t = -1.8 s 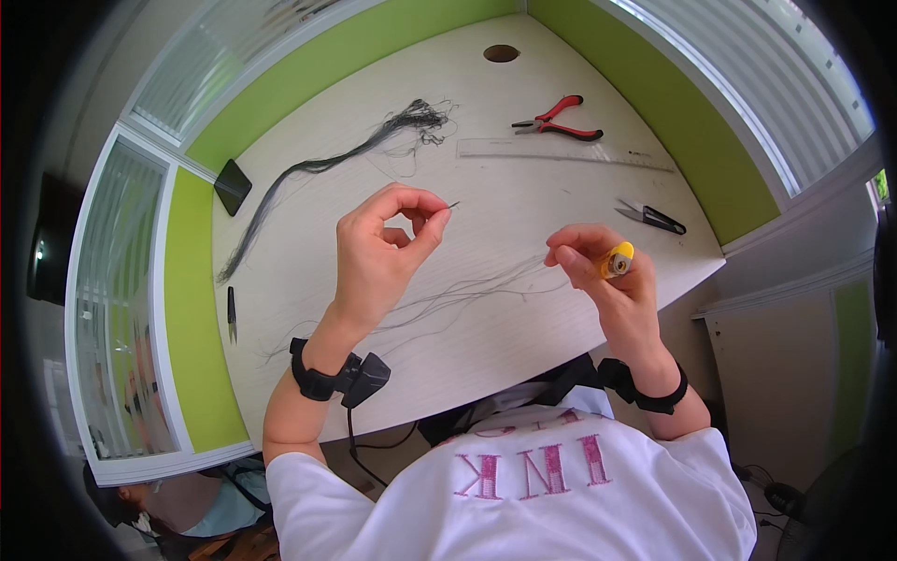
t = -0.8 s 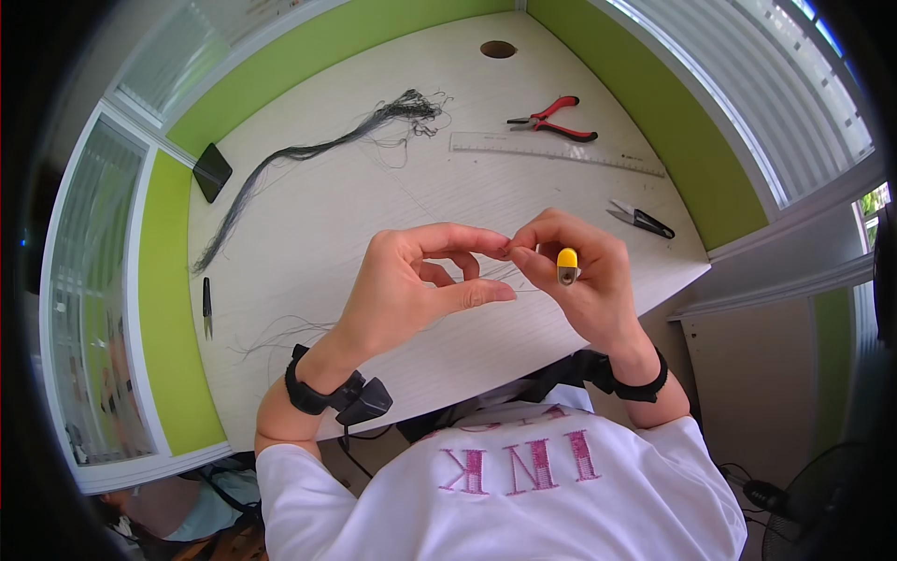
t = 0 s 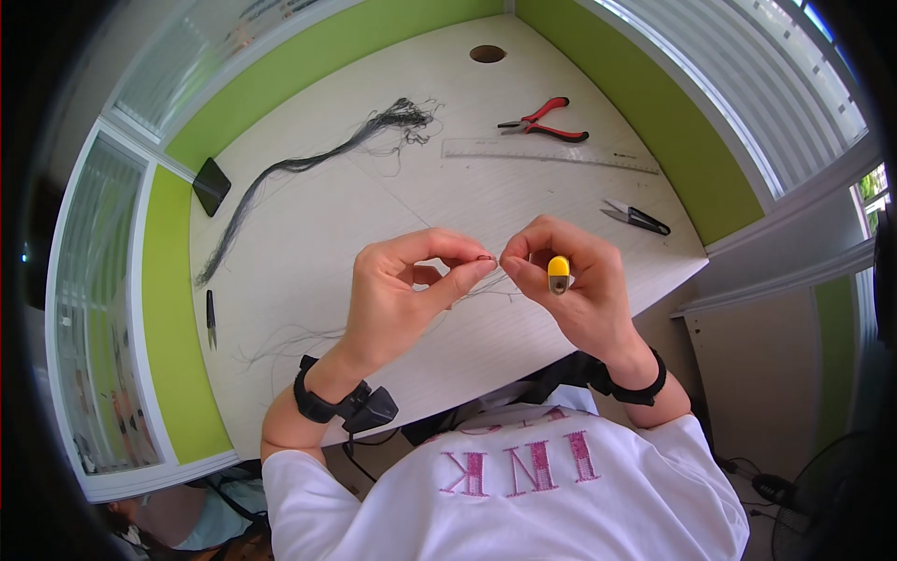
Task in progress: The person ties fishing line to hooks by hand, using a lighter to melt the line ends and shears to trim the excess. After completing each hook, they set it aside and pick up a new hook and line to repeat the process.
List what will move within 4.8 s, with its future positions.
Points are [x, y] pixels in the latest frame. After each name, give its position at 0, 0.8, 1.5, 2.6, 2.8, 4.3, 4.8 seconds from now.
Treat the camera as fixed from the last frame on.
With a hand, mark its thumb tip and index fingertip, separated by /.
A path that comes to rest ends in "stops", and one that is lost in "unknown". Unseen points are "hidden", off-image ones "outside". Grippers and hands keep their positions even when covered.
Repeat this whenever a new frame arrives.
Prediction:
yellow lighter: [559, 275] [605, 241] stops
black thread snips: [638, 217] [638, 217] [568, 237] [511, 274] [510, 276] [509, 282] [509, 285]
fishing hook with line: [489, 259] [480, 240] [478, 241] [474, 248] [476, 249] [480, 270] [479, 267]
left hand: [482, 267]/[486, 260] [475, 248]/[480, 245] [471, 248]/[474, 240] [470, 256]/[470, 245] [473, 261]/[474, 247] [496, 292]/[496, 243] [484, 281]/[490, 260]
right hand: [508, 268]/[514, 268] [613, 244]/[617, 221] [568, 261]/[546, 235] [523, 265]/[502, 312] [521, 263]/[505, 313] [517, 267]/[509, 321] [517, 274]/[509, 327]

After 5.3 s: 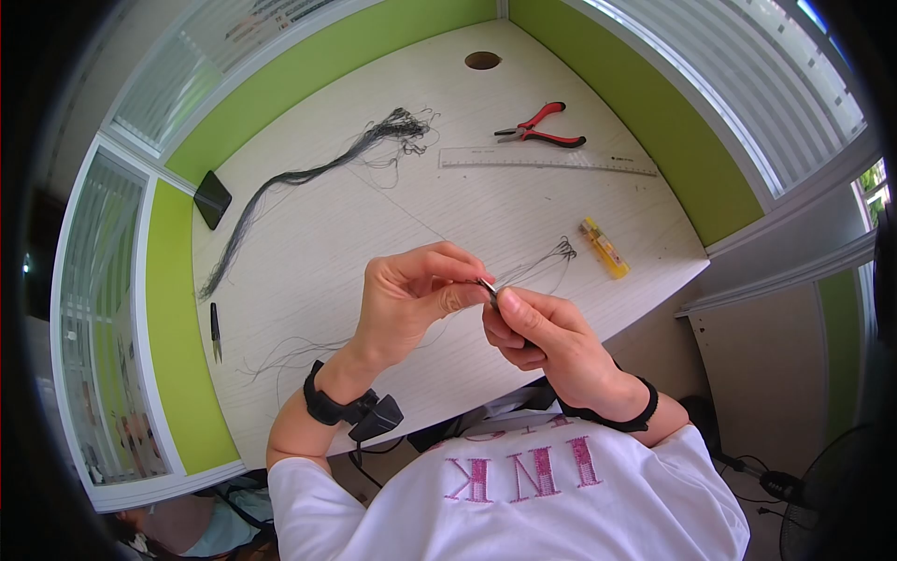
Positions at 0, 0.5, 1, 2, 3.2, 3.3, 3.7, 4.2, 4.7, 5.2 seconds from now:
black thread snips: [502, 304] [503, 317] [503, 324] [633, 214] [645, 229] stops
fishing hook with line: [479, 282] [479, 291] [478, 298] [476, 248] [493, 272] [494, 271] [497, 284] [492, 283] stops
left hand: [477, 298]/[481, 279] [480, 302]/[477, 287] [477, 313]/[473, 301] [471, 263]/[490, 250] [488, 284]/[502, 277] [495, 289]/[505, 277] [482, 300]/[487, 285] [486, 289]/[489, 285] [480, 280]/[484, 274] [483, 289]/[489, 278]
right hand: [512, 286]/[509, 341] [507, 290]/[514, 344] [505, 294]/[513, 356] [633, 227]/[637, 201] [507, 281]/[512, 268] [507, 280]/[514, 271] [518, 290]/[519, 282] [514, 288]/[524, 282] [559, 228]/[566, 228] [514, 285]/[515, 276]

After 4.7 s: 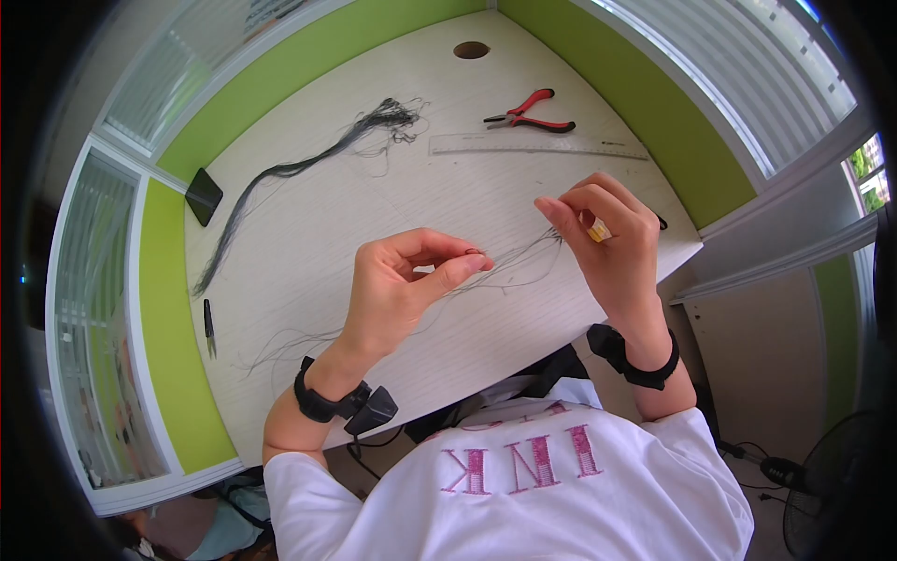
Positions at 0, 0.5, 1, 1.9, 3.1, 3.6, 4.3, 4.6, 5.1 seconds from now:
yellow lighter: [596, 227] [596, 227] [596, 227] [535, 236] [516, 230] [542, 226] [539, 244] [522, 264] [535, 253]
left hand: [472, 260]/[476, 254] [475, 269]/[481, 258] [470, 267]/[475, 258] [466, 258]/[468, 253] [466, 263]/[468, 258] [470, 271]/[471, 262] [472, 275]/[475, 267] [472, 272]/[479, 263] [476, 271]/[484, 273]
right hand: [550, 207]/[557, 206] [506, 264]/[507, 254] [577, 222]/[585, 217] [547, 220]/[512, 232] [512, 224]/[489, 261] [507, 249]/[501, 243] [499, 259]/[498, 249] [500, 266]/[498, 254] [507, 261]/[498, 245]

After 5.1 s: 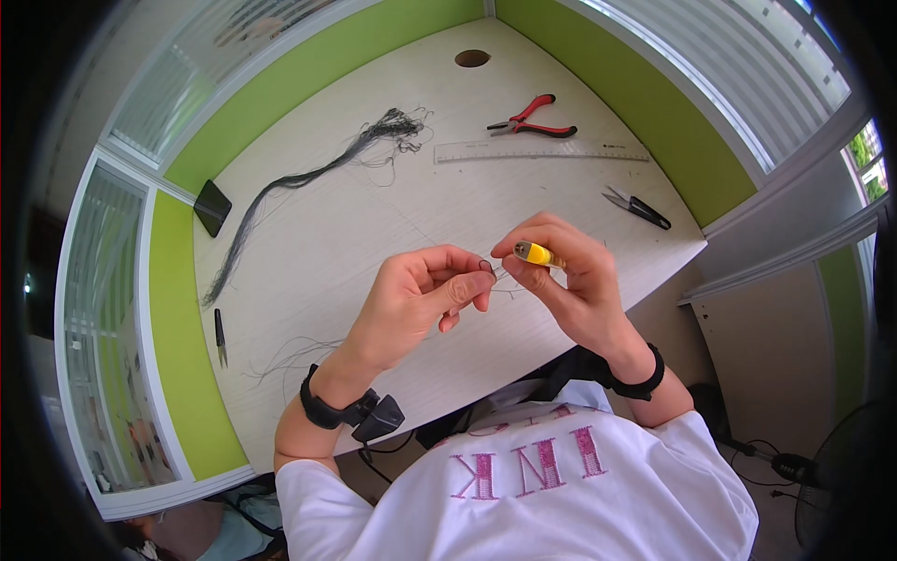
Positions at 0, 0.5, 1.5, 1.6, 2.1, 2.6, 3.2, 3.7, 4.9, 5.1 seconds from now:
yellow lighter: [538, 255] [527, 283] [535, 284] [535, 284] [527, 280] [605, 222] [579, 227] [585, 226] [599, 223] [599, 226]
fishing hook with line: [486, 266] [495, 285] [491, 282] [491, 282] [497, 279] [576, 231] [554, 236] [558, 232] hidden hidden
left hand: [483, 275]/[490, 277] [487, 285]/[495, 292] [476, 292]/[475, 283] [479, 296]/[476, 282] [485, 289]/[479, 284] [254, 304]/[257, 306] [274, 377]/[269, 371] [310, 413]/[300, 408] [390, 167]/[383, 168] [386, 166]/[383, 164]
right hand: [513, 265]/[503, 249] [518, 284]/[497, 274] [517, 289]/[504, 273] [517, 291]/[502, 274] [517, 288]/[511, 266] [587, 226]/[593, 234] [564, 237]/[574, 233] [569, 234]/[574, 227] [579, 221]/[592, 233] [579, 223]/[592, 233]

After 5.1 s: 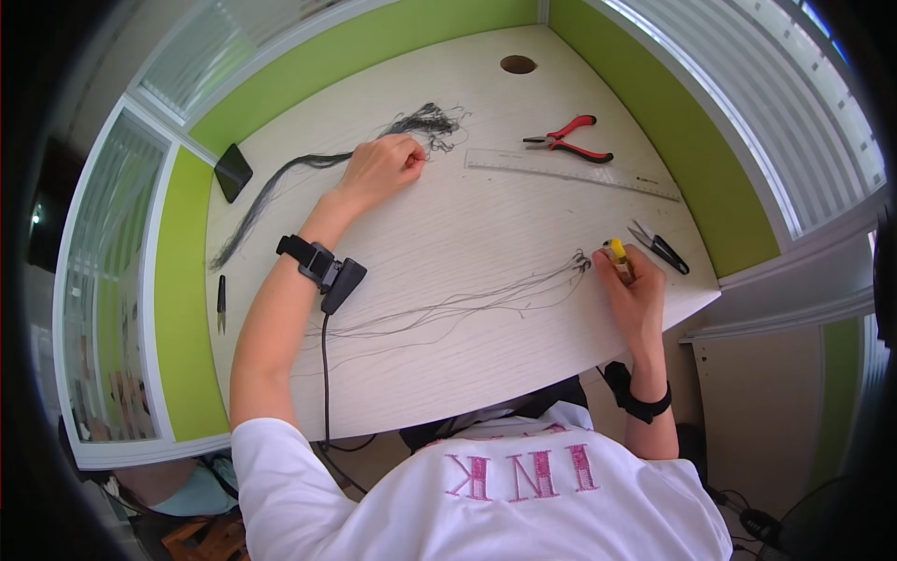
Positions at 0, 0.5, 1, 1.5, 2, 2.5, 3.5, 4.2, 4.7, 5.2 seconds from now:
yellow lighter: [619, 261] [628, 265] [555, 274] [555, 280] [549, 293] [542, 312] [649, 280] stops
black thread snips: [660, 247] [660, 247] [660, 247] [660, 247] [660, 247] [660, 247] [655, 248] [552, 294] [530, 306] [528, 306]
fishing hook with line: [425, 160] [463, 163] [508, 269] [498, 261] [513, 284] [508, 309] [495, 272] [493, 267] [495, 272] [502, 276]
left hand: [415, 162]/[412, 159] [445, 175]/[442, 172] [494, 277]/[493, 272] [489, 279]/[483, 271] [503, 299]/[506, 270] [497, 316]/[501, 310] [487, 287]/[485, 278] [481, 279]/[482, 266] [486, 284]/[486, 273] [491, 289]/[492, 278]
right hand: [600, 255]/[611, 266] [602, 258]/[608, 261] [525, 271]/[519, 253] [523, 278]/[528, 266] [528, 292]/[529, 285] [526, 318]/[527, 307] [648, 254]/[657, 234] [567, 287]/[516, 304] [547, 288]/[521, 336] [541, 289]/[526, 340]

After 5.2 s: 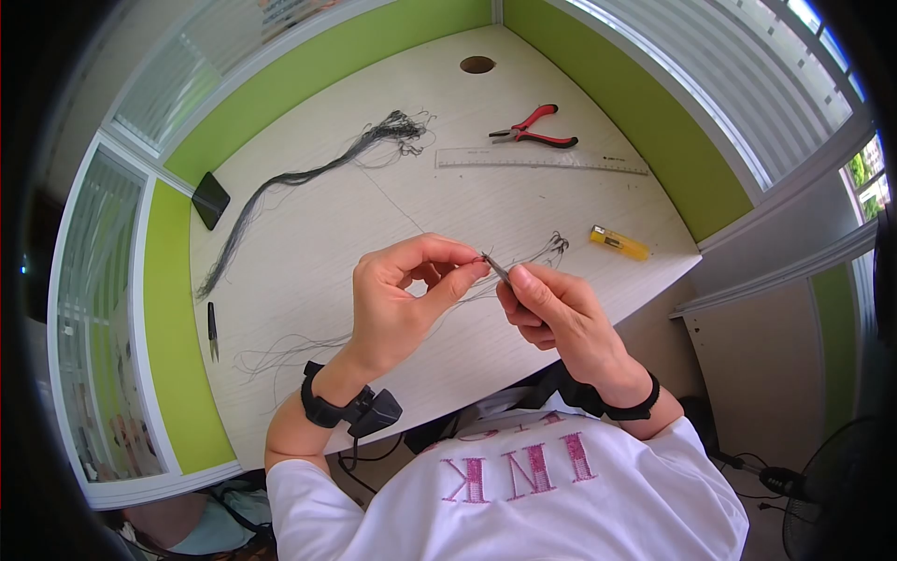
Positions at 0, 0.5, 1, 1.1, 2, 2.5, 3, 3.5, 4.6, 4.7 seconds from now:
black thread snips: [512, 285] [516, 291] [520, 297] [520, 297] [515, 314] [522, 312] [522, 322] stops
fishing hook with line: [482, 258] [485, 262] [484, 270] [477, 270] [479, 284] [480, 280] [481, 286] [483, 290] stops
left hand: [474, 272]/[473, 261] [474, 277]/[475, 265] [489, 292]/[489, 255] [484, 288]/[488, 256] [484, 296]/[493, 276] [475, 289]/[485, 275] [477, 295]/[479, 285] [479, 297]/[481, 288] [480, 299]/[480, 292] [485, 304]/[485, 297]
right hand: [521, 264]/[514, 317] [524, 267]/[520, 323] [527, 271]/[522, 329] [526, 271]/[522, 332] [517, 286]/[515, 346] [524, 283]/[521, 344] [523, 287]/[518, 347] [519, 291]/[515, 348] [520, 288]/[522, 347] [525, 287]/[525, 345]

